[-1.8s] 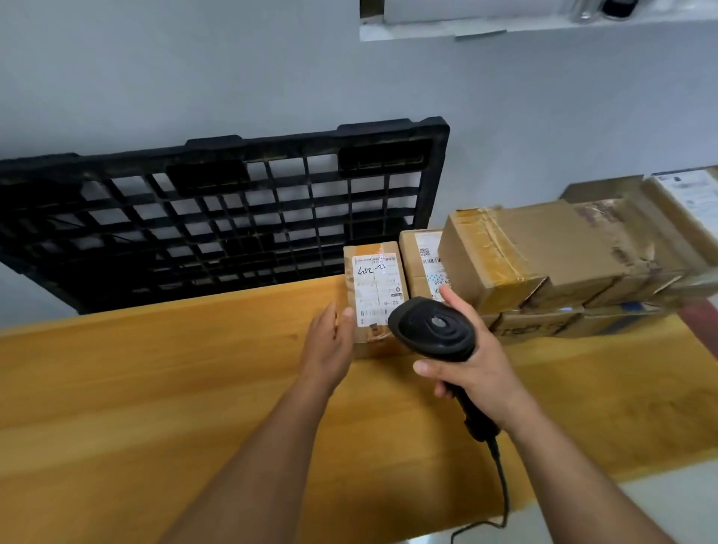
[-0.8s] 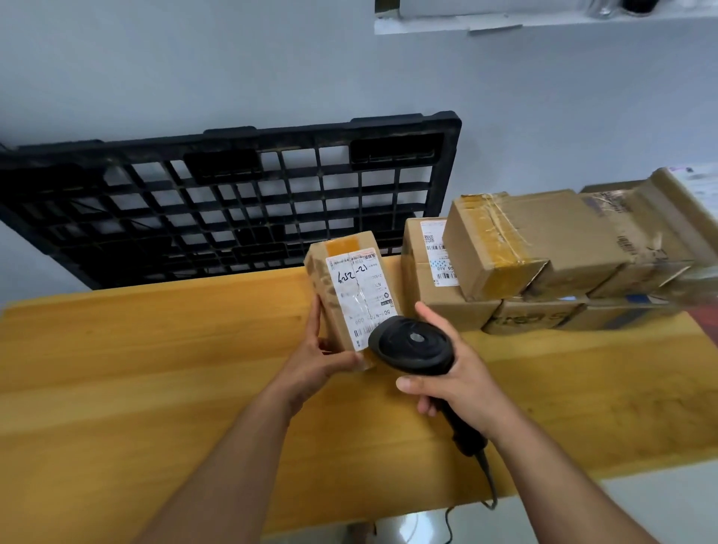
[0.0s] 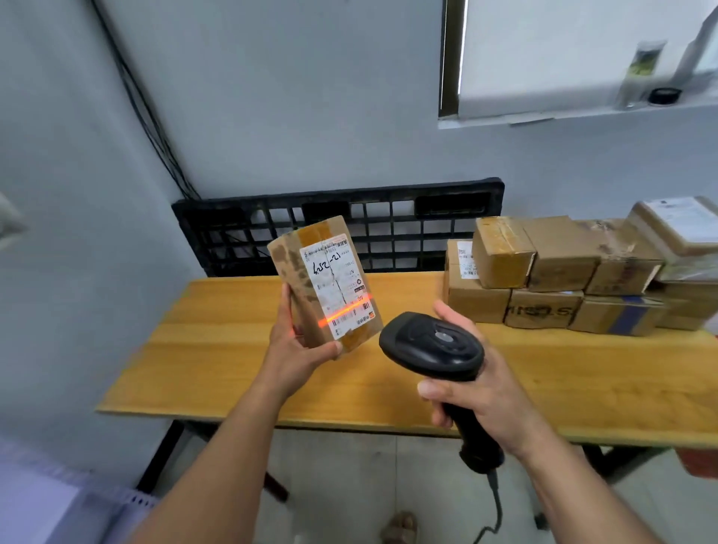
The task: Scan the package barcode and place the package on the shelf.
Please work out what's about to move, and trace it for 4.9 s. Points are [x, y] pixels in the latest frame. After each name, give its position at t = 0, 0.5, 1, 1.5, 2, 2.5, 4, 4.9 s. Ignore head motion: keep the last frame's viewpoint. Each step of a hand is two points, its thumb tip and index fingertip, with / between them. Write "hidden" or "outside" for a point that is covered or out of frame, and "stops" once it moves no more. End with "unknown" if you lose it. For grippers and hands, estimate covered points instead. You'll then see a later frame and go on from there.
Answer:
black handheld barcode scanner: [443, 361] [399, 423] [310, 454] [202, 518] outside outside outside [271, 431]
cardboard box with orange tape and white label: [325, 286] [240, 326] [98, 372] outside outside outside hidden hidden
left hand: [340, 349]/[285, 279] [267, 402]/[188, 327] [150, 445]/[36, 378] [40, 488]/outside outside unknown
right hand: [418, 399]/[431, 302] [369, 484]/[380, 345] [266, 530]/[291, 362] outside/[187, 416] outside/[110, 428] outside outside [228, 502]/[248, 336]

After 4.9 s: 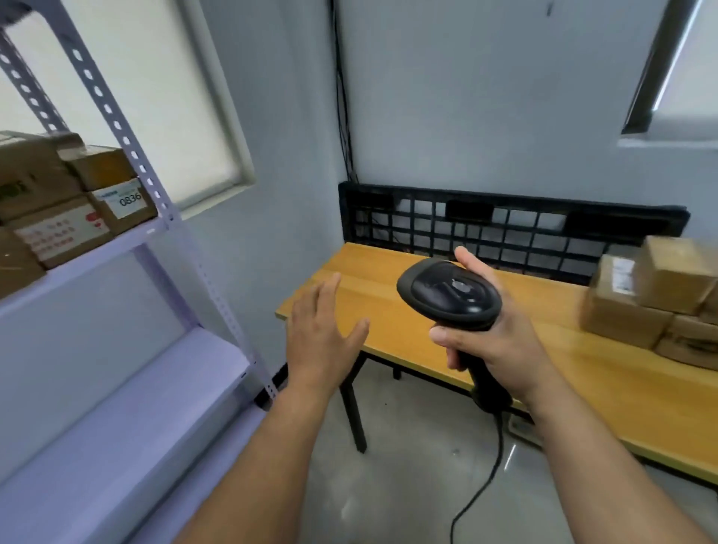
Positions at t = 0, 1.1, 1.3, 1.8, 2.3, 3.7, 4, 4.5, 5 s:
black handheld barcode scanner: [459, 312] outside outside outside outside [604, 348] [464, 341] [326, 341] [303, 339]
small yellow-taped box with bold handwriting: [673, 274] [673, 274] [663, 273] [637, 272] [600, 266] [418, 257] [327, 260] [296, 293] [235, 288]
left hand: [363, 320]/[333, 277] [686, 248]/[666, 217] [702, 247]/[684, 228] [692, 256]/[635, 234] [619, 282]/[577, 240] [425, 281]/[384, 234] [328, 285]/[290, 242] [263, 300]/[265, 290] [223, 301]/[211, 271]
right hand: [428, 341]/[451, 251] outside outside outside outside [571, 383]/[579, 284] [433, 374]/[448, 282] [296, 374]/[320, 289] [269, 380]/[296, 271]

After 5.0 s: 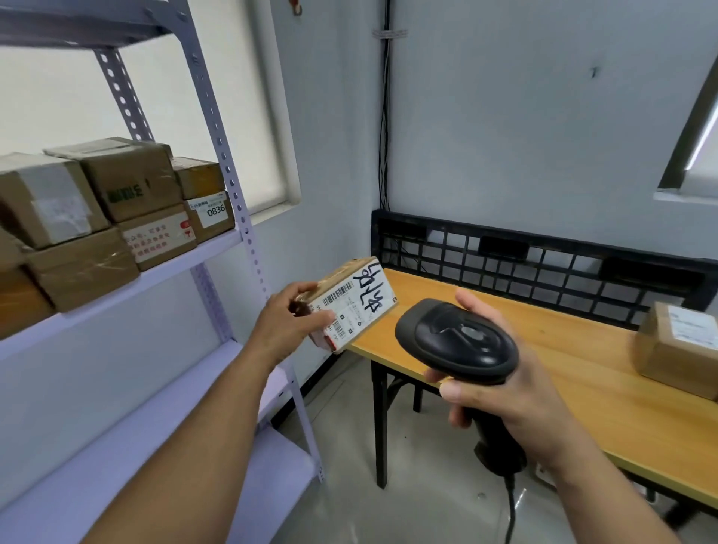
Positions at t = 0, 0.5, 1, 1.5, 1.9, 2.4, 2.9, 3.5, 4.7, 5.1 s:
black handheld barcode scanner: [468, 361] [464, 364] [437, 340] [292, 355] [157, 376] [113, 369] [141, 359] [366, 366] outside outside
small yellow-taped box with bold handwriting: [346, 304] [337, 304] [304, 285] [54, 260] outside outside outside outside hidden hidden
left hand: [333, 316]/[324, 285] [322, 309]/[310, 281] [289, 300]/[268, 263] [60, 297]/[9, 266] outside outside outside [225, 360]/[196, 342] [695, 374]/[658, 337] [704, 331]/[671, 305]
right hand: [436, 399]/[451, 294] [434, 407]/[444, 298] [408, 379]/[419, 274] [268, 404]/[268, 293] [128, 430]/[122, 313] [86, 419]/[85, 309] [119, 405]/[118, 303] [343, 408]/[345, 311] outside outside

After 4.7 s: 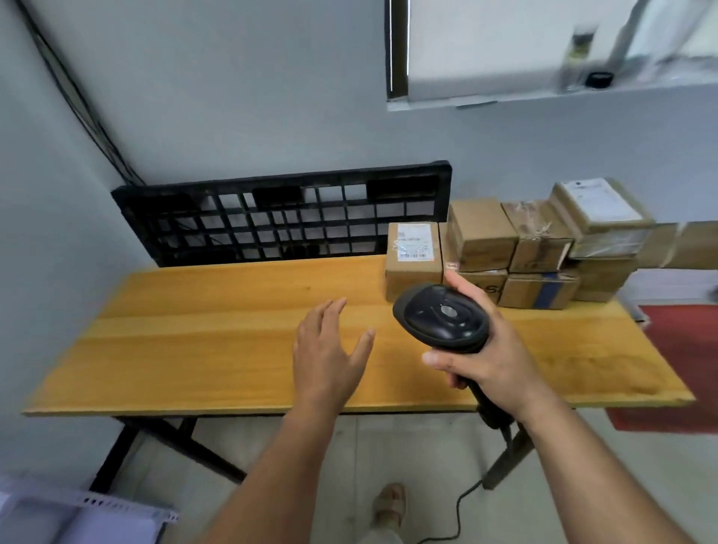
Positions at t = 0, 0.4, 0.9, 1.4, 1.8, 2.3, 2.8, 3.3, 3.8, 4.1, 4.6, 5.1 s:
black handheld barcode scanner: [452, 333] [473, 267] [486, 202] [489, 214] [485, 215] [478, 220] [489, 237] [514, 256] [527, 320] [523, 353] [411, 383] [98, 501]
cardboard box with QR code label: [413, 259] [413, 259] [415, 274] [413, 277] [415, 274] [401, 261] [392, 233] [383, 244] [354, 260] [330, 275] [239, 296] [40, 373]
left hand: [367, 326]/[340, 294] [389, 263]/[368, 241] [392, 237]/[381, 235] [396, 243]/[386, 240] [403, 249]/[385, 243] [401, 270]/[375, 234] [405, 258]/[359, 199] [399, 281]/[350, 213] [379, 313]/[316, 238] [359, 339]/[284, 258] [259, 373]/[160, 293] outside
right hand: [425, 368]/[441, 273] [446, 289]/[471, 223] [460, 216]/[488, 168] [463, 223]/[491, 187] [462, 227]/[488, 185] [455, 232]/[478, 188] [464, 251]/[495, 195] [489, 272]/[507, 201] [501, 352]/[506, 252] [495, 391]/[494, 275] [378, 438]/[386, 297] outside/[73, 386]

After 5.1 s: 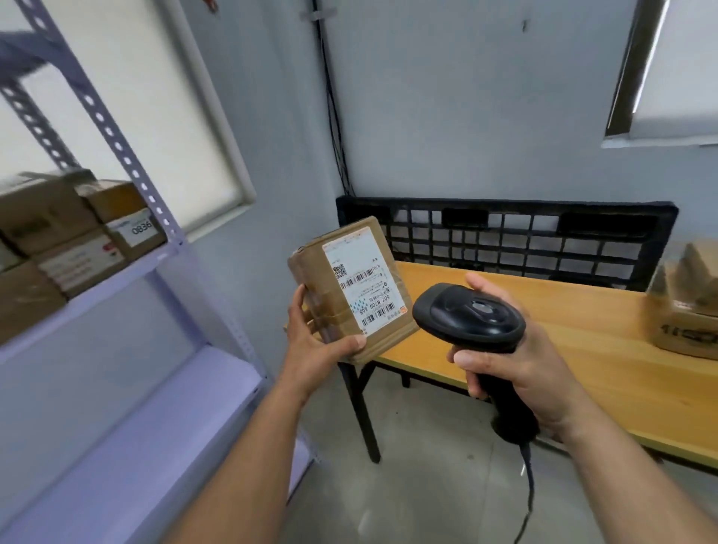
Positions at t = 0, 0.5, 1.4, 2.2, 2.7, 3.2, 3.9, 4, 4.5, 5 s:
black handheld barcode scanner: [479, 335] [264, 391] outside outside outside [283, 451] [699, 380] outside outside outside
cardboard box with QR code label: [353, 289] [212, 324] outside outside outside outside hidden hidden hidden hidden
left hand: [369, 343]/[309, 282] [160, 416]/[86, 364] outside outside outside [187, 451]/[137, 420] [515, 365]/[468, 322] [544, 352]/[496, 309] [643, 277]/[603, 247] outside/[704, 214]
right hand: [451, 367]/[463, 275] [236, 435]/[245, 320] outside outside outside [248, 516]/[258, 368] [683, 430]/[647, 296] outside/[682, 290] outside outside

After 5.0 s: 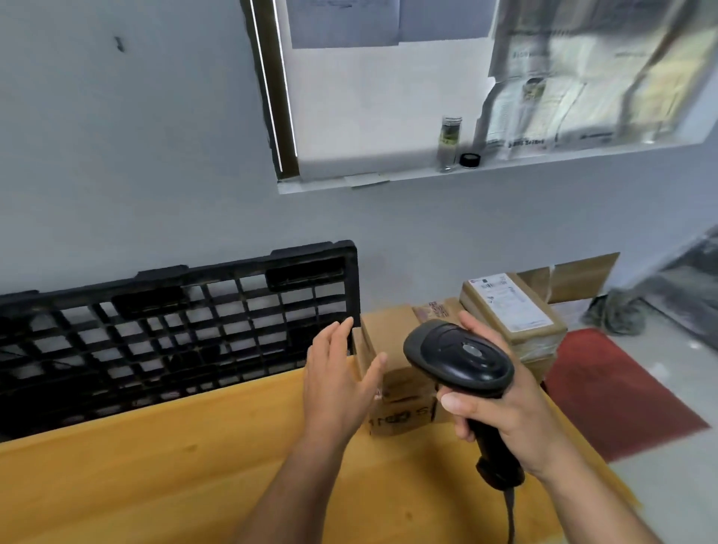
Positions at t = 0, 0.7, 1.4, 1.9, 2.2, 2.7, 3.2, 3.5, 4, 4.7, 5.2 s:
black handheld barcode scanner: [469, 377] [522, 353] [512, 364] [529, 381] [543, 400] [557, 508] outside hidden hidden hidden hidden
cardboard box with blue-cornered label: [393, 342] [388, 344] [338, 336] [301, 337] [296, 347] [233, 420] outside hidden hidden hidden hidden
left hand: [383, 351]/[347, 312] [432, 337]/[368, 322] [360, 366]/[292, 326] [333, 380]/[249, 326] [345, 393]/[244, 334] [301, 491]/[152, 439] outside unknown
right hand: [438, 407]/[454, 312] [495, 374]/[510, 299] [487, 391]/[487, 302] [530, 427]/[472, 306] [545, 449]/[482, 322] outside/[466, 415] unknown

